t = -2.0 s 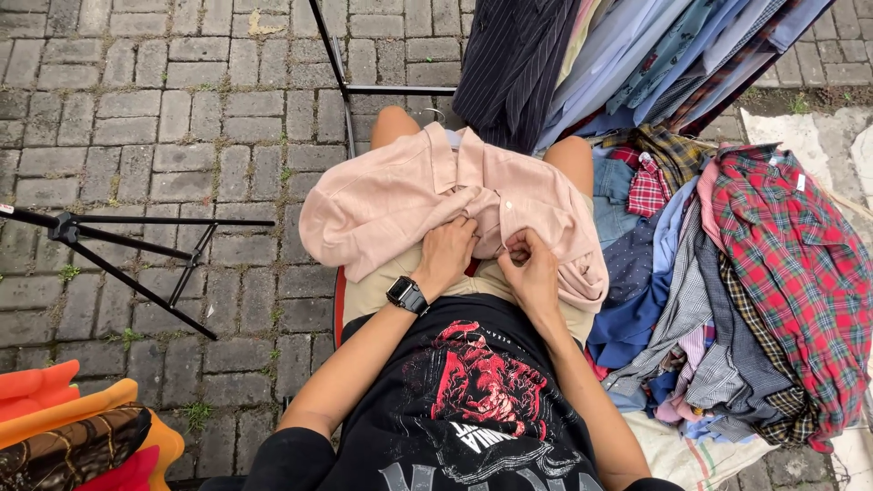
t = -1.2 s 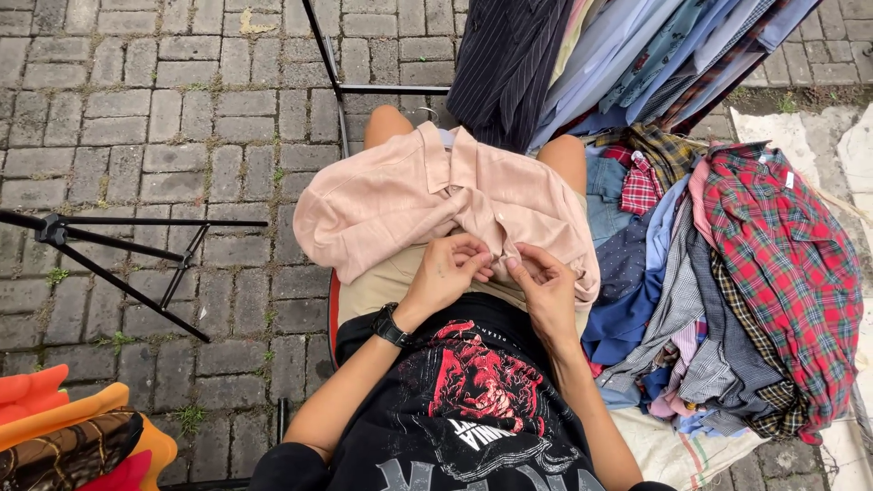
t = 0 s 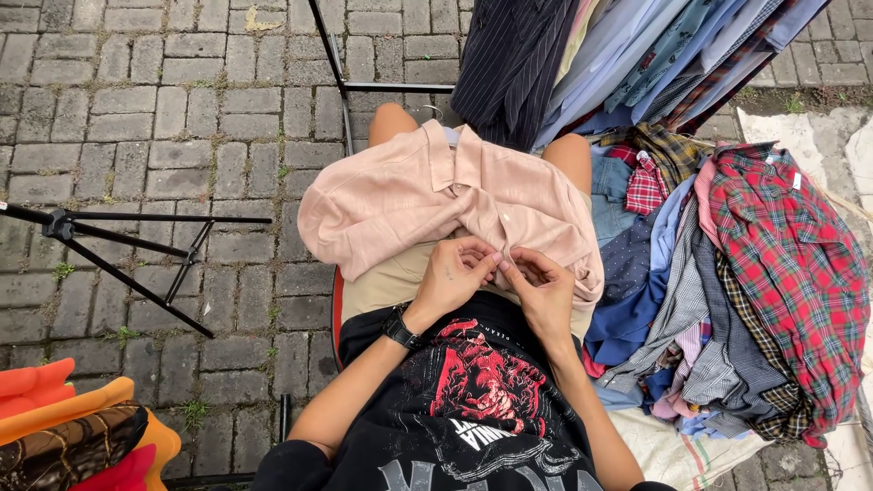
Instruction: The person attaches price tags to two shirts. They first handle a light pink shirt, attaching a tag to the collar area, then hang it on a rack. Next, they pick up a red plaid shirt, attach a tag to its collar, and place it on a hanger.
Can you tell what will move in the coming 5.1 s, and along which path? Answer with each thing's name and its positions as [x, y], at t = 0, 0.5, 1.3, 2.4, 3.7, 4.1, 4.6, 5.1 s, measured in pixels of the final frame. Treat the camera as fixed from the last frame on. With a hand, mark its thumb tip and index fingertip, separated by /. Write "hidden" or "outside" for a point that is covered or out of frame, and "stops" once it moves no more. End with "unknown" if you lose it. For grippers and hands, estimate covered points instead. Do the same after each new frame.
left hand: [497, 257]/[498, 258] [493, 260]/[500, 261] [491, 261]/[492, 259] [477, 244]/[468, 253] [492, 266]/[490, 265] [492, 268]/[485, 264] [488, 263]/[489, 267] [470, 260]/[497, 230]
right hand: [496, 263]/[505, 252] [493, 263]/[500, 253] [502, 260]/[503, 258] [522, 268]/[525, 240] [501, 274]/[523, 227] [497, 274]/[521, 224] [505, 269]/[529, 221] [480, 285]/[509, 224]

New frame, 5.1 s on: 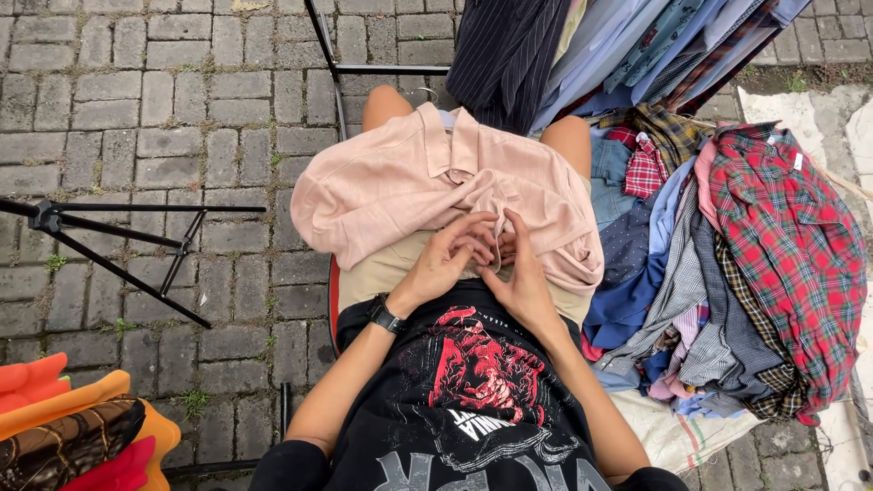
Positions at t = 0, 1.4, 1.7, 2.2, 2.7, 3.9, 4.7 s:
light pink shirt on a white hanger: [450, 191] [461, 195] [460, 157] [464, 43] [465, 10] [480, 86] [517, 147]
left hand: [470, 247]/[497, 216] [410, 150]/[400, 136] [414, 72]/[389, 53] outside outside outside outside/[470, 3]
right hand: [479, 272]/[509, 210] [508, 139]/[529, 109] [544, 94]/[558, 50] [619, 4]/outside [646, 53]/outside [607, 20]/[612, 17] [612, 177]/[608, 165]

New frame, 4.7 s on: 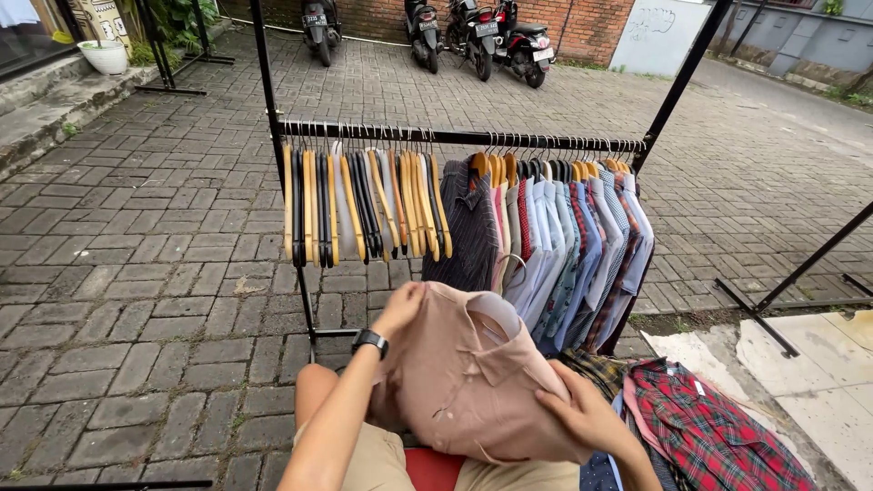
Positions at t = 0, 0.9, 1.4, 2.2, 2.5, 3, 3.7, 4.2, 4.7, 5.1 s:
light pink shirt on a white hanger: [471, 379] [481, 260] [461, 189] [461, 193] [465, 193] [474, 194] [457, 279] stops
red plaid shirt: [709, 430] [709, 430] [709, 430] [709, 430] [709, 430] [709, 430] [709, 430] [756, 374] [770, 392] [755, 360]
left hand: [426, 283]/[427, 287] [483, 195]/[460, 188] [479, 157]/[454, 157] [492, 201]/[471, 181] [490, 208]/[470, 181] [493, 261]/[489, 266] [631, 411]/[643, 380] [656, 410]/[626, 419] [649, 458]/[638, 451] [637, 401]/[639, 398]
right hand: [536, 391]/[533, 384] [494, 247]/[494, 248] [460, 187]/[470, 180] [464, 208]/[461, 205] [463, 218]/[456, 208] [481, 289]/[466, 272] [659, 448]/[677, 427] [660, 478]/[657, 487] [674, 460]/[694, 441] [674, 446]/[669, 413]

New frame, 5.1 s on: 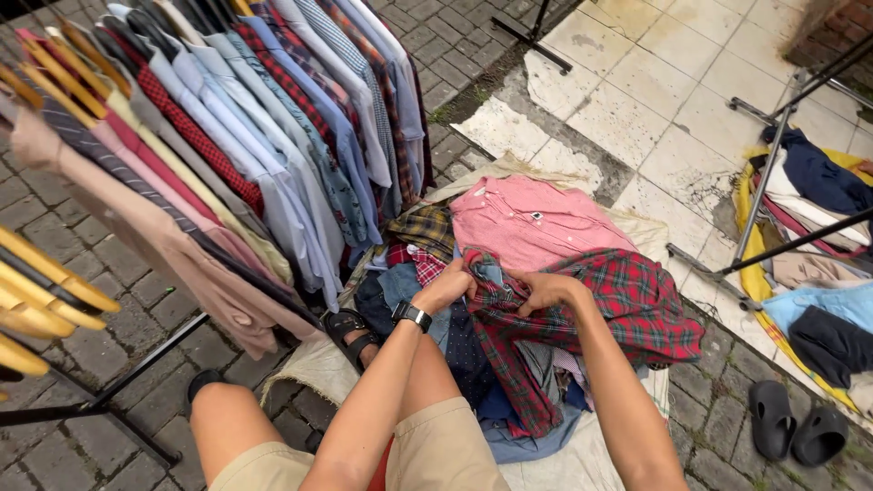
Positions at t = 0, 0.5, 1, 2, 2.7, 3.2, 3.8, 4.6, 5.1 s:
red plaid shirt: [580, 316] [358, 401] outside outside outside outside outside outside outside
left hand: [473, 297]/[474, 279] [272, 282]/[257, 221] outside outside outside outside outside outside outside
right hand: [520, 317]/[504, 273] [350, 250]/[334, 228] [98, 377]/[84, 346] [303, 466]/[275, 455] outside outside outside outside outside

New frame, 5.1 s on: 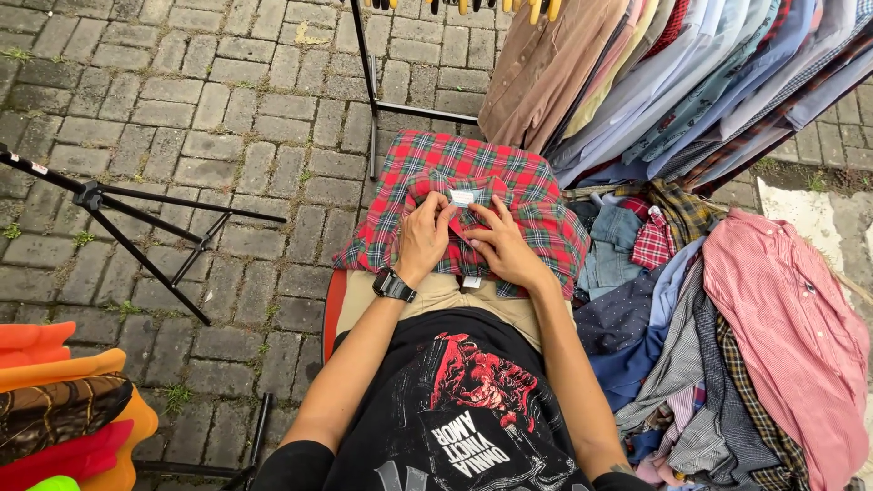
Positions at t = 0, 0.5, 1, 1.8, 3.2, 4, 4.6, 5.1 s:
red plaid shirt: [464, 211] [466, 211] [465, 209] [462, 206] [462, 203] [431, 204] [419, 201] [441, 198]
left hand: [452, 206]/[445, 213] [477, 233]/[466, 236] [467, 223]/[470, 228] [462, 219]/[462, 224] [496, 245]/[468, 234] [469, 243]/[450, 251] [446, 237]/[442, 244] [462, 235]/[456, 238]
right hand: [475, 243]/[460, 239] [475, 241]/[481, 249] [472, 232]/[475, 242] [490, 233]/[482, 219] [491, 244]/[493, 239] [470, 250]/[465, 246] [454, 245]/[449, 239] [470, 241]/[464, 236]

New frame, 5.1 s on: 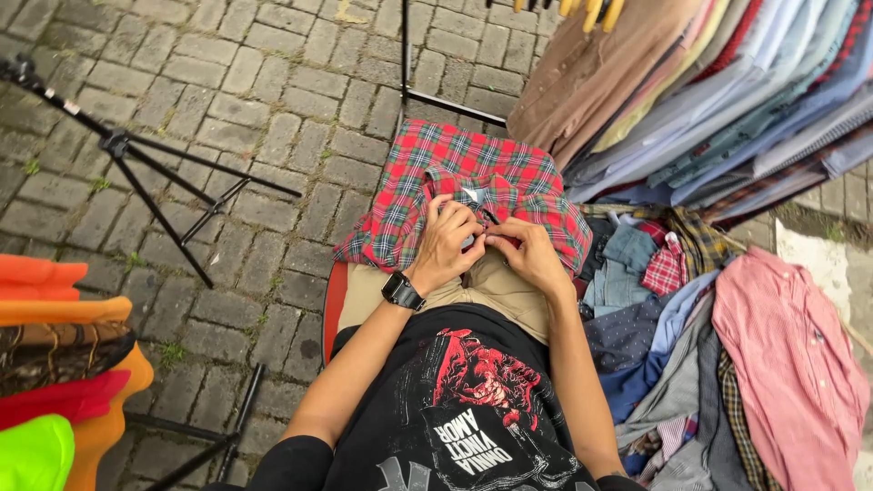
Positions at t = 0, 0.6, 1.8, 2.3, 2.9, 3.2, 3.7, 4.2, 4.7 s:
red plaid shirt: [467, 194] [501, 203] [514, 240] [475, 271] [479, 272] [479, 272] [480, 274] [482, 275] [488, 274]
left hand: [483, 233]/[476, 236] [503, 242]/[503, 245] [408, 254]/[456, 254] [450, 226]/[465, 177] [487, 282]/[471, 277] [484, 267]/[490, 262] [480, 233]/[485, 241] [490, 250]/[485, 252] [501, 285]/[490, 288]
right hand: [490, 241]/[484, 235] [579, 227]/[573, 221] [544, 316]/[537, 317] [537, 259]/[530, 239] [495, 281]/[489, 263] [495, 272]/[496, 265] [528, 257]/[518, 253] [495, 295]/[485, 284] [500, 281]/[494, 278]

